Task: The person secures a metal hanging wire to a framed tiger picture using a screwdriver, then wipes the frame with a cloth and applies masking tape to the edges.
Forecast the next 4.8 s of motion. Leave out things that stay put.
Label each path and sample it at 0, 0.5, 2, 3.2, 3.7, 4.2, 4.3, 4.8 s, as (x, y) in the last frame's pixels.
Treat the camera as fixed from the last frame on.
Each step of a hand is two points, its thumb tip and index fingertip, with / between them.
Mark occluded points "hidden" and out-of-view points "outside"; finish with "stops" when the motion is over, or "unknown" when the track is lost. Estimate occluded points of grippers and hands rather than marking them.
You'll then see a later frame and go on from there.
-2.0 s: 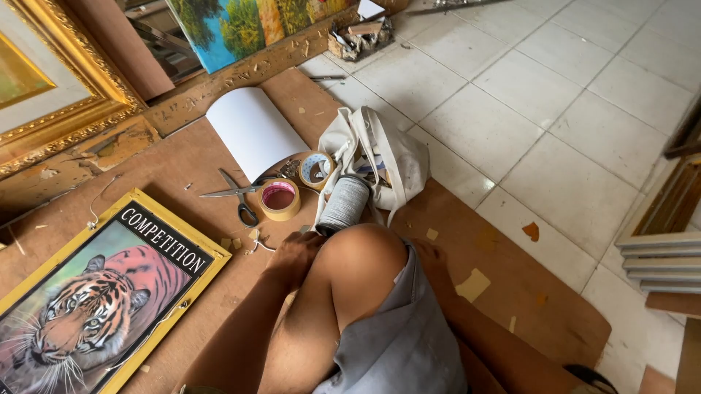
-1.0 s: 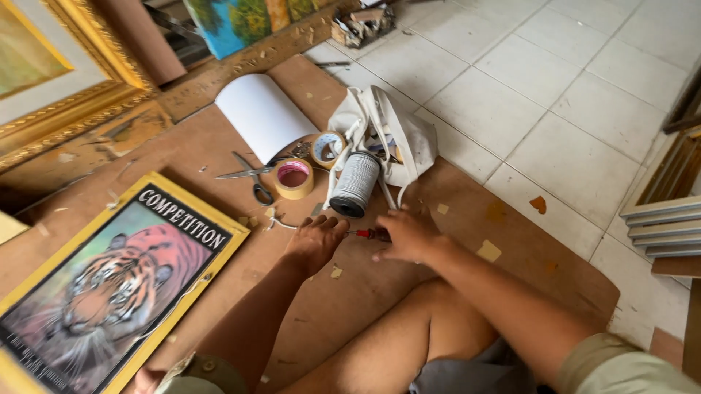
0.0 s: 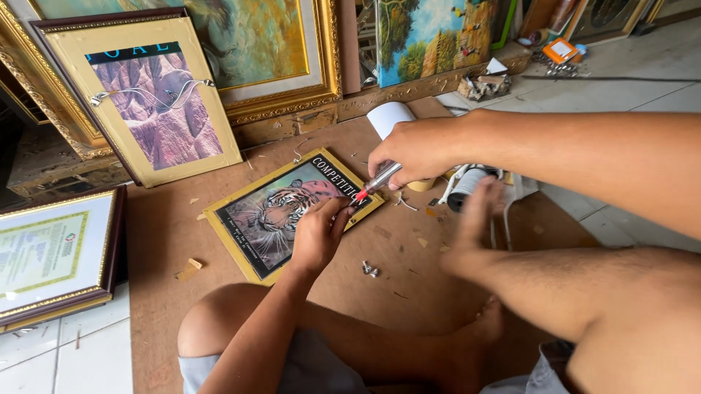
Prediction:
screwdriver with clear and red handle: (370, 187) (350, 207) (369, 165) (318, 182) (337, 187) (327, 198) stops
framed tiger picture: (291, 213) (291, 213) (300, 208) (288, 203) (286, 197) stops
left hand: (353, 210)/(351, 207) (344, 233)/(348, 235) (367, 221)/(361, 223) (344, 251)/(340, 226) stops
right hand: (394, 188)/(378, 178) (350, 191)/(349, 192) (362, 179)/(363, 176) (328, 158)/(332, 163) (345, 149)/(331, 163) (321, 173)/(313, 187) (320, 174)/(312, 187) (318, 177)/(310, 192)

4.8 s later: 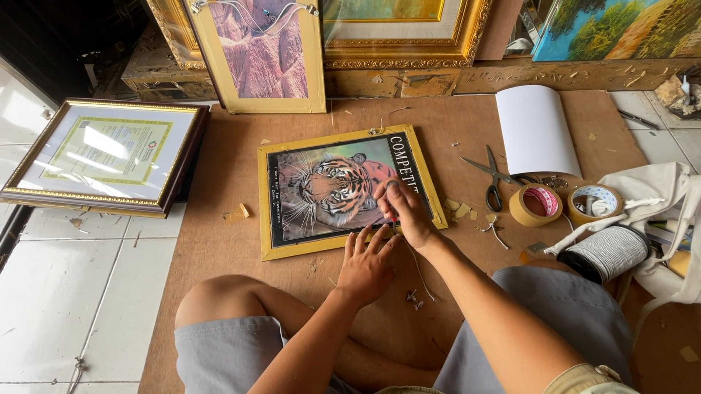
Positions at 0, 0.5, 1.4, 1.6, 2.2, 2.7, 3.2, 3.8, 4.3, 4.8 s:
screwdriver with clear and red handle: (388, 210) (358, 218) (372, 214) (365, 213) (368, 213) (377, 214) (377, 214) (376, 214) (385, 213) (369, 217)
right hand: (390, 184)/(376, 196) (346, 221)/(342, 214) (366, 200)/(370, 226) (358, 208)/(360, 222) (361, 206)/(366, 224) (371, 197)/(377, 211) (371, 201)/(375, 220) (377, 197)/(374, 208) (384, 192)/(380, 210) (364, 208)/(366, 218)

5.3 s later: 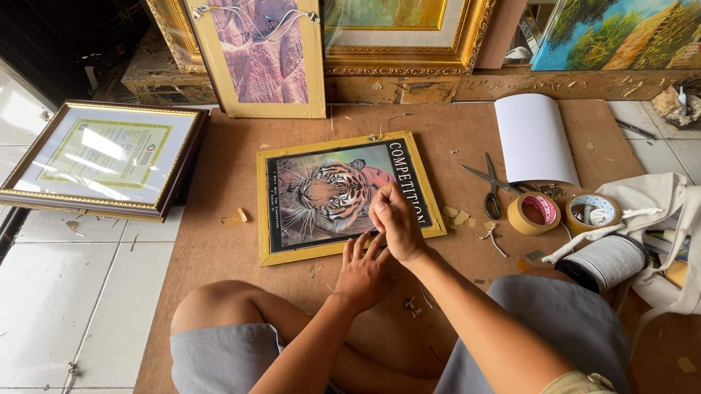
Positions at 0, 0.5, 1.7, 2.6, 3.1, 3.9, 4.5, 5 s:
screwdriver with clear and red handle: (381, 220) (364, 223) (380, 218) (383, 224) (377, 227) (363, 235) (341, 221) (372, 164)
metal hanger clip with cord: hidden hidden hidden (408, 248) (400, 244) (400, 242) (403, 241) (400, 283)
left hand: (393, 276)/(392, 250) (394, 278)/(390, 251) (379, 240)/(390, 216) (385, 208)/(359, 213) (372, 212)/(348, 218) (352, 222)/(337, 232) (304, 212)/(311, 244) (357, 178)/(364, 195)
right hand: (376, 203)/(379, 214) (357, 214)/(360, 222) (375, 212)/(369, 213) (427, 219)/(430, 208) (394, 248)/(392, 236) (390, 245)/(386, 240) (394, 244)/(389, 240) (387, 210)/(387, 214)

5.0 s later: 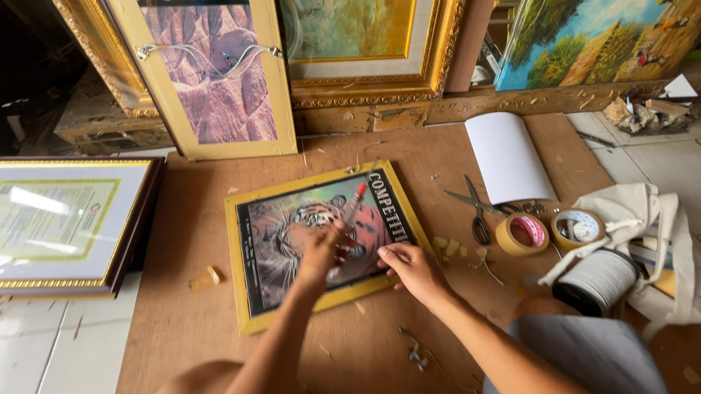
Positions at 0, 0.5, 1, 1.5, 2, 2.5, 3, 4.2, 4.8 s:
screwdriver with clear and red handle: (356, 201) (360, 152) (378, 193) (385, 192) (384, 176) (362, 172) (357, 170) (350, 175) (343, 176)
framed tiger picture: (326, 243) (325, 245) (314, 273) stops
left hand: (342, 219)/(351, 235) (333, 211)/(330, 203) (358, 236)/(354, 207) (366, 239)/(358, 205) stops
right hand: (379, 251)/(378, 254) (351, 166)/(360, 171) (368, 214)/(378, 215) (379, 207)/(392, 208) (388, 168)/(398, 161) (359, 158)/(366, 144) (351, 163)/(355, 146) (347, 156)/(347, 149) (340, 142)/(338, 165)

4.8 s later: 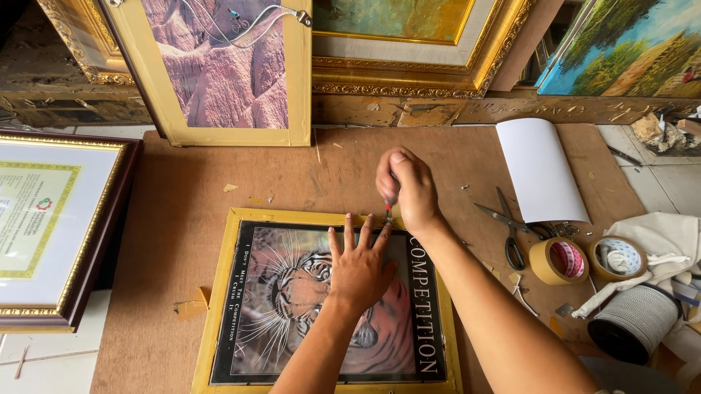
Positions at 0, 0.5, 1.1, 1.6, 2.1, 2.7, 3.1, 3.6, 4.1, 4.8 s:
right hand: (390, 152)/(383, 180) (408, 149)/(391, 146) (404, 139)/(391, 139) (385, 145)/(379, 148) (402, 143)/(389, 143) (384, 156)/(370, 158) (389, 147)/(377, 145) (381, 159)/(371, 161) (391, 154)/(386, 153) (419, 142)/(395, 157)

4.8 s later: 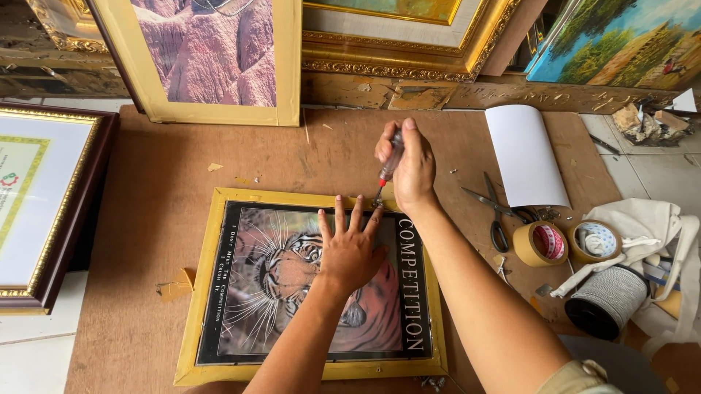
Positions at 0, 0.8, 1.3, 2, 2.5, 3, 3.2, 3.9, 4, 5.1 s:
screwdriver with clear and red handle: (387, 172) (371, 167) (386, 169) (400, 164) (386, 196) (408, 206) (438, 250) (465, 283) (459, 268) (499, 356)
framed tiger picture: (313, 281) (313, 281) (313, 281) (313, 281) (313, 281) (313, 281) (313, 281) (319, 280) (324, 268) (358, 244)
metal hanger clip with cord: (378, 201) (378, 201) (378, 201) (378, 201) (381, 205) (400, 216) (431, 263) hidden hidden hidden
left hand: (387, 253)/(381, 209) (386, 252)/(382, 209) (388, 253)/(382, 209) (387, 253)/(382, 210) (388, 253)/(391, 220) (388, 255)/(391, 226) (381, 249)/(385, 220) (394, 253)/(395, 214) (395, 238)/(399, 203) (312, 301)/(275, 272)
right hand: (410, 119)/(385, 135) (374, 126)/(371, 128) (408, 123)/(392, 126) (449, 111)/(400, 119) (380, 202)/(378, 204) (397, 219)/(401, 219) (430, 266)/(431, 266) (423, 246)/(435, 253) (419, 230)/(432, 232) (470, 309)/(469, 291)

